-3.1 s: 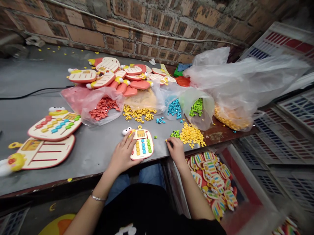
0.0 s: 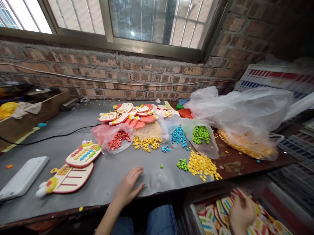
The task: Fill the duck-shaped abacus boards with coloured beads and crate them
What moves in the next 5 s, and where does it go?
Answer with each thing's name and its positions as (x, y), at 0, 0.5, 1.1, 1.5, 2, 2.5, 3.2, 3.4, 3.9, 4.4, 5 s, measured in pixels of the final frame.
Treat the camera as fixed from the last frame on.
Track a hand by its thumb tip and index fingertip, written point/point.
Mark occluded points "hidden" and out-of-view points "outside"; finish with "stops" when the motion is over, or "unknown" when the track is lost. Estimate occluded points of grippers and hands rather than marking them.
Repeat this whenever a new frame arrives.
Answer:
duck-shaped abacus board: (148, 119) (145, 119) (151, 167) (141, 179) (143, 178) (143, 177) (143, 177) (143, 176) (141, 178) (142, 176) (142, 176)
red bead: hidden hidden hidden hidden hidden hidden hidden (148, 167) (132, 174) (134, 187) (134, 187)
left hand: (142, 183)/(144, 173) (140, 180)/(143, 173) (131, 178)/(128, 166) (125, 173)/(126, 164) (137, 179)/(136, 168) (135, 176)/(135, 168) (140, 191)/(134, 164) stops
right hand: (228, 182)/(227, 177) (152, 122)/(149, 117) (147, 164)/(145, 166) (133, 171)/(130, 174) (125, 140)/(124, 142) (129, 145)/(127, 147) (148, 161)/(148, 166) (148, 166)/(147, 169) (133, 172)/(132, 171) (122, 148)/(119, 147) (130, 149)/(130, 150)

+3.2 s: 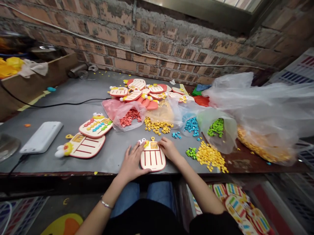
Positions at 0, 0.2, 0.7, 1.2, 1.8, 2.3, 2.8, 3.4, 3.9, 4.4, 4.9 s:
red bead: hidden (159, 149) (143, 152) (144, 165) stops
red bead: hidden hidden hidden hidden (142, 128) (159, 143) (159, 146) (144, 151) (144, 156) (144, 161) (144, 161)
red bead: hidden hidden hidden hidden hidden hidden hidden hidden hidden (163, 144) (160, 151)
right hand: (158, 144)/(158, 147) (159, 149)/(158, 151) (144, 151)/(143, 150) (134, 126)/(131, 125) (142, 129)/(142, 129) (159, 143)/(158, 146) (160, 147)/(159, 150) (145, 153)/(143, 155) (144, 161)/(139, 156) (162, 145)/(161, 144) (160, 150)/(159, 152)

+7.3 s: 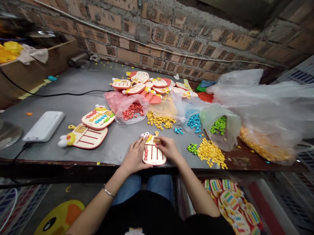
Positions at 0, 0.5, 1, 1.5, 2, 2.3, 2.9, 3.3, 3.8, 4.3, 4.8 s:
red bead: (156, 146) (150, 143) (147, 148) (147, 148) (148, 148) (148, 148) hidden hidden hidden hidden hidden
yellow bead: hidden hidden hidden (163, 126) (162, 140) (159, 145) (153, 157) stops
yellow bead: hidden hidden hidden hidden hidden hidden hidden (164, 132) (163, 143) (154, 154) (154, 154)
left hand: (152, 165)/(149, 139) (151, 164)/(149, 139) (151, 164)/(149, 140) (151, 164)/(151, 145) (152, 164)/(151, 143) (153, 166)/(152, 146) (152, 163)/(150, 145) (152, 164)/(150, 145) stops
right hand: (157, 145)/(154, 138) (151, 144)/(150, 142) (148, 146)/(147, 146) (163, 129)/(160, 127) (162, 141)/(158, 141) (160, 147)/(156, 147) (160, 127)/(157, 126) (166, 133)/(164, 133) (164, 144)/(161, 146) (156, 143)/(156, 145) (162, 129)/(161, 130)

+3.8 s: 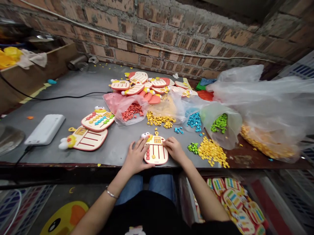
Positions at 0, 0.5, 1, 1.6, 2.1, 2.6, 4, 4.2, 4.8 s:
yellow bead: (163, 143) (154, 154) stops
yellow bead: hidden hidden (162, 127) (164, 144) (155, 151) stops
yellow bead: hidden hidden hidden hidden (165, 130) (166, 130) (156, 148) stops
blue bead: hidden hidden hidden hidden hidden hidden (176, 131) (176, 133) (164, 143)
left hand: (153, 164)/(151, 145) (153, 164)/(152, 145) (153, 164)/(153, 146) (153, 164)/(155, 153) (153, 163)/(154, 148) (153, 163)/(156, 148) unknown
right hand: (164, 144)/(162, 146) (156, 144)/(156, 145) (162, 129)/(161, 130) (163, 145)/(163, 144) (164, 132)/(162, 131) (166, 130)/(164, 130) (177, 132)/(174, 130) (175, 134)/(173, 132) (163, 145)/(161, 144)

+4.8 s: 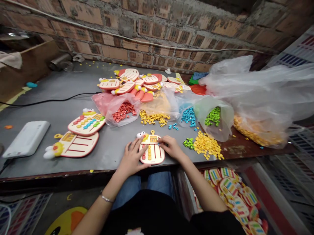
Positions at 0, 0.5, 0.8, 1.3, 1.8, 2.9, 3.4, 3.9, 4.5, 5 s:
blue bead: (158, 142) (157, 156) stops
blue bead: hidden hidden (168, 128) (160, 139) (159, 143) (156, 154) stops
blue bead: hidden hidden hidden hidden hidden (169, 124) (159, 137) (155, 149) stops
blue bead: hidden hidden hidden hidden hidden hidden hidden hidden (168, 127) (159, 137)
right hand: (158, 143)/(155, 142) (164, 133)/(162, 132) (169, 129)/(166, 129) (160, 143)/(159, 145) (159, 143)/(157, 143) (170, 126)/(168, 125) (158, 139)/(157, 142) (156, 149)/(155, 148) (168, 129)/(165, 128) (159, 139)/(157, 141)

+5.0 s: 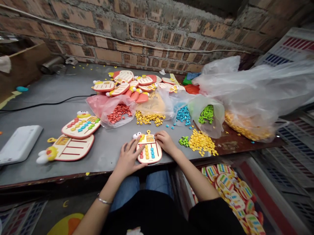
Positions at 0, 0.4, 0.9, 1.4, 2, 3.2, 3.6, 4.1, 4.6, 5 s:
blue bead: (156, 137) (151, 145) stops
green bead: (163, 141) (162, 140) (162, 139) (155, 137) (158, 149) (159, 154) stops
green bead: hidden hidden hidden hidden hidden hidden (168, 136) (156, 138) (157, 146) (157, 146)
green bead: hidden hidden hidden hidden hidden hidden hidden hidden (179, 136) (155, 136)
right hand: (156, 139)/(154, 141) (153, 145)/(151, 143) (163, 138)/(160, 140) (155, 138)/(155, 138) (160, 144)/(161, 143) (169, 141)/(166, 137) (169, 137)/(166, 137) (156, 139)/(155, 140) (178, 138)/(176, 137) (154, 136)/(153, 139)

